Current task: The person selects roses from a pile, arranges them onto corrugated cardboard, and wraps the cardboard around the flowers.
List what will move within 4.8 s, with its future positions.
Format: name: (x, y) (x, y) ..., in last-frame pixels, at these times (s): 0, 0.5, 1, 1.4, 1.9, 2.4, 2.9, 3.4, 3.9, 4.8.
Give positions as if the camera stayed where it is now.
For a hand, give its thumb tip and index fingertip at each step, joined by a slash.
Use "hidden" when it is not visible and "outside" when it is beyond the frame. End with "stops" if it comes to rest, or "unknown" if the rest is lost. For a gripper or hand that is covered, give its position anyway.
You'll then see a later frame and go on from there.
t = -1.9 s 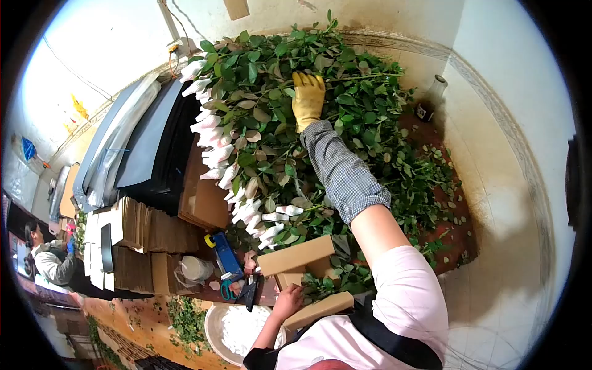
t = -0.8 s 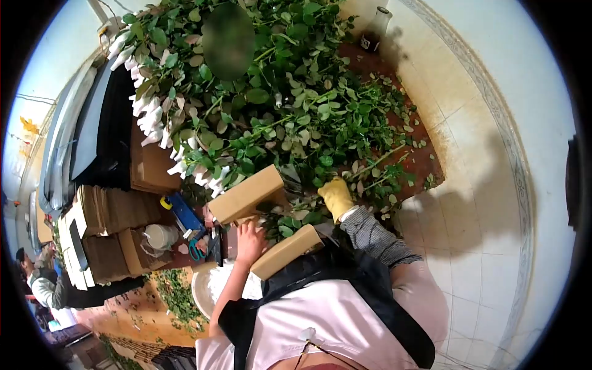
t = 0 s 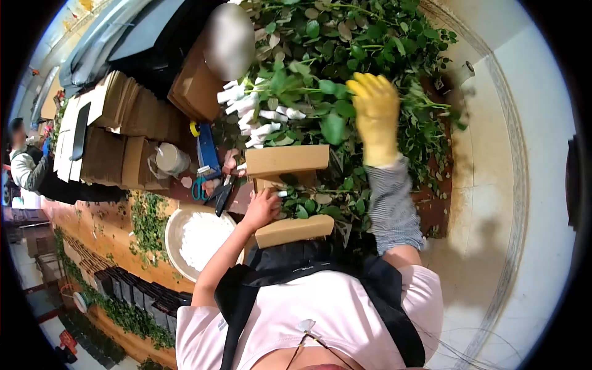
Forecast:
leafy long-stemmed rose: (324, 92) (325, 191) (331, 195) (333, 195) (331, 201) (328, 198) (328, 198) (328, 198) hidden hidden
leafy long-stemmed rose: hidden hidden hidden hidden hidden hidden hidden hidden (326, 13) (478, 28)
left hand: (277, 210)/(277, 200) (277, 210)/(277, 191) (275, 209)/(275, 193) (275, 211)/(279, 192) (273, 211)/(273, 186) (276, 211)/(278, 194) stops
right hand: (353, 97)/(349, 86) (348, 195)/(346, 189) (353, 191)/(345, 185) (351, 194)/(350, 194) (348, 199)/(349, 190) (388, 121)/(393, 107) (355, 0)/(356, 2) (366, 73)/(359, 65) (345, 8)/outside (471, 37)/(470, 28)

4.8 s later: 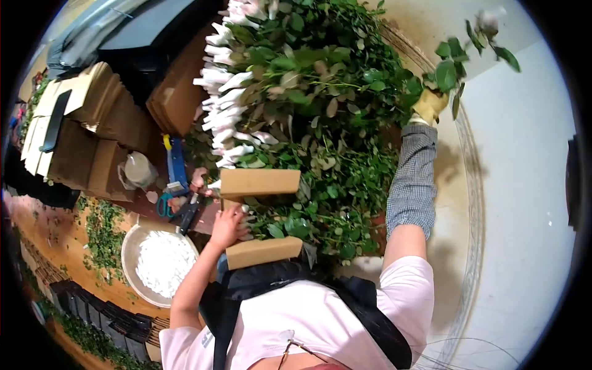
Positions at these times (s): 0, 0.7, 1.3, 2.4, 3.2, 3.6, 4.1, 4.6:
leafy long-stemmed rose: hidden (294, 114) (414, 141) (300, 218) (290, 220) (290, 220) hidden hidden
bunch of roses with netted buds: hidden hidden hidden hidden (285, 150) (290, 120) (325, 34) (313, 7)
right hand: (440, 81)/(441, 72) (318, 117)/(320, 100) (409, 141)/(415, 129) (324, 226)/(315, 215) (309, 142)/(302, 135) (309, 117)/(304, 102) (358, 30)/(348, 25) (338, 18)/(336, 3)

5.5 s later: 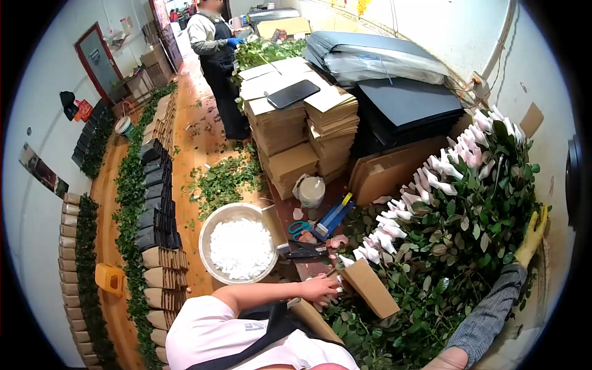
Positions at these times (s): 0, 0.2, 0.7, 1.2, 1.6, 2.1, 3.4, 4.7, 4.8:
white mesh bud sleeves: hidden hidden (324, 293) (328, 291) (314, 267) (326, 289) (334, 283) (251, 240) hidden
left hand: (323, 305)/(337, 294) (323, 305)/(338, 294) (317, 288)/(323, 283) (314, 306)/(308, 294) (313, 266)/(311, 267) (323, 295)/(318, 291) (333, 284)/(327, 280) (252, 249)/(239, 236) (290, 270)/(289, 264)
right hand: (537, 211)/(544, 204) (517, 240)/(531, 224) (330, 307)/(330, 294) (320, 311)/(327, 310) (321, 313)/(328, 311) (330, 310)/(338, 307) (342, 300)/(354, 293) (346, 300)/(351, 295) (340, 296)/(344, 292)

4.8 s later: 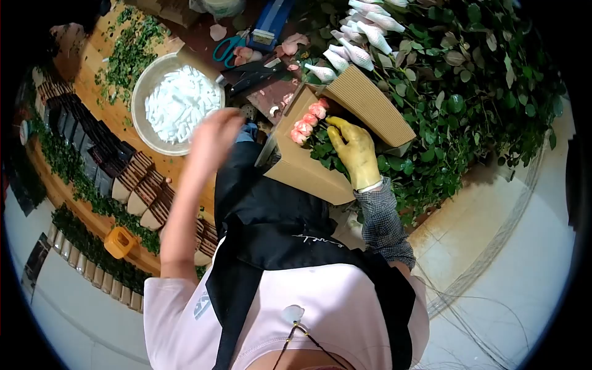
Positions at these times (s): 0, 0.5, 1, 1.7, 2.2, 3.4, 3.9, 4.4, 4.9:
left hand: (240, 122)/(235, 111) (323, 158)/(314, 146) (323, 158)/(314, 147) (320, 157)/(312, 151) (322, 154)/(313, 145) (319, 146)/(317, 136) (320, 146)/(318, 137) (320, 142)/(314, 134) (322, 136)/(316, 127)
right hand: (329, 129)/(332, 120) (314, 129)/(323, 129) (308, 142)/(314, 131) (312, 137)/(318, 130) (321, 119)/(326, 115) (324, 120)/(334, 112) (328, 116)/(334, 112) (325, 117)/(331, 104) (360, 146)/(348, 116)

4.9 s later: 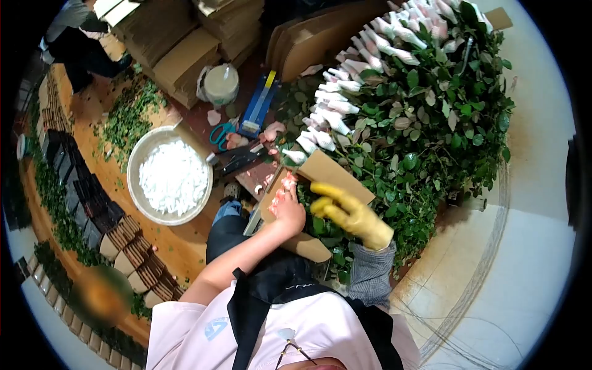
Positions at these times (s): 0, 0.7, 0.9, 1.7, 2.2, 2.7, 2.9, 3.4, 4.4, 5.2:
large corrugated cardboard sheet: (319, 39) (346, 19) (457, 73) (342, 165) (339, 163) (342, 163) (339, 165) (340, 168) (334, 164) (348, 167)
small cardboard strip: hidden hidden hidden hidden hidden (193, 56) (219, 123) (287, 197) (285, 190) (290, 193)
left hand: (299, 208)/(293, 201) (302, 208)/(297, 198) (299, 206)/(297, 191) (275, 200)/(265, 201) (232, 139)/(229, 133) (188, 66)/(173, 42) (224, 149)/(212, 107) (281, 194)/(274, 194) (277, 204)/(279, 199) (287, 207)/(284, 200)
right hand: (325, 209)/(315, 188) (357, 35)/(355, 51) (296, 199)/(287, 189) (295, 226)/(302, 191) (293, 220)/(295, 189) (294, 217)/(297, 188) (296, 213)/(298, 187) (311, 213)/(309, 206) (355, 235)/(362, 227) (404, 215)/(404, 210)

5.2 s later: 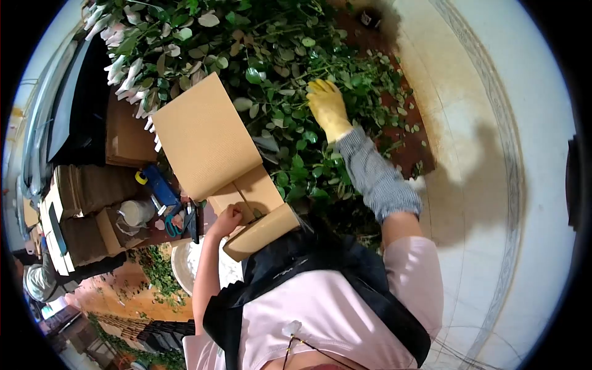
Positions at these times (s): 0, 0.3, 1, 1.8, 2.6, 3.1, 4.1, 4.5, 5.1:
leafy long-stemmed rose: (282, 104) (331, 109) (304, 189) (292, 192) (295, 195) (295, 195) (293, 192) (292, 199) (284, 202)
leafy long-stemmed rose: hidden hidden hidden (281, 67) (293, 88) (293, 88) hidden hidden hidden
leafy long-stemmed rose: hidden hidden hidden hidden hidden (305, 100) (333, 103) (308, 144) (279, 197)
left hand: (240, 213)/(238, 210) (240, 211)/(239, 207) (240, 209)/(243, 211) (245, 224)/(244, 217) (246, 224)/(245, 216) (246, 224)/(245, 216) (243, 222)/(243, 215) (243, 220)/(242, 216) (238, 223)/(239, 213)
right hand: (314, 100)/(310, 97) (406, 82)/(403, 73) (355, 176)/(354, 172) (316, 56)/(307, 54) (325, 108)/(328, 96) (327, 98)/(324, 88) (347, 110)/(347, 101) (323, 156)/(310, 142) (290, 190)/(287, 189)

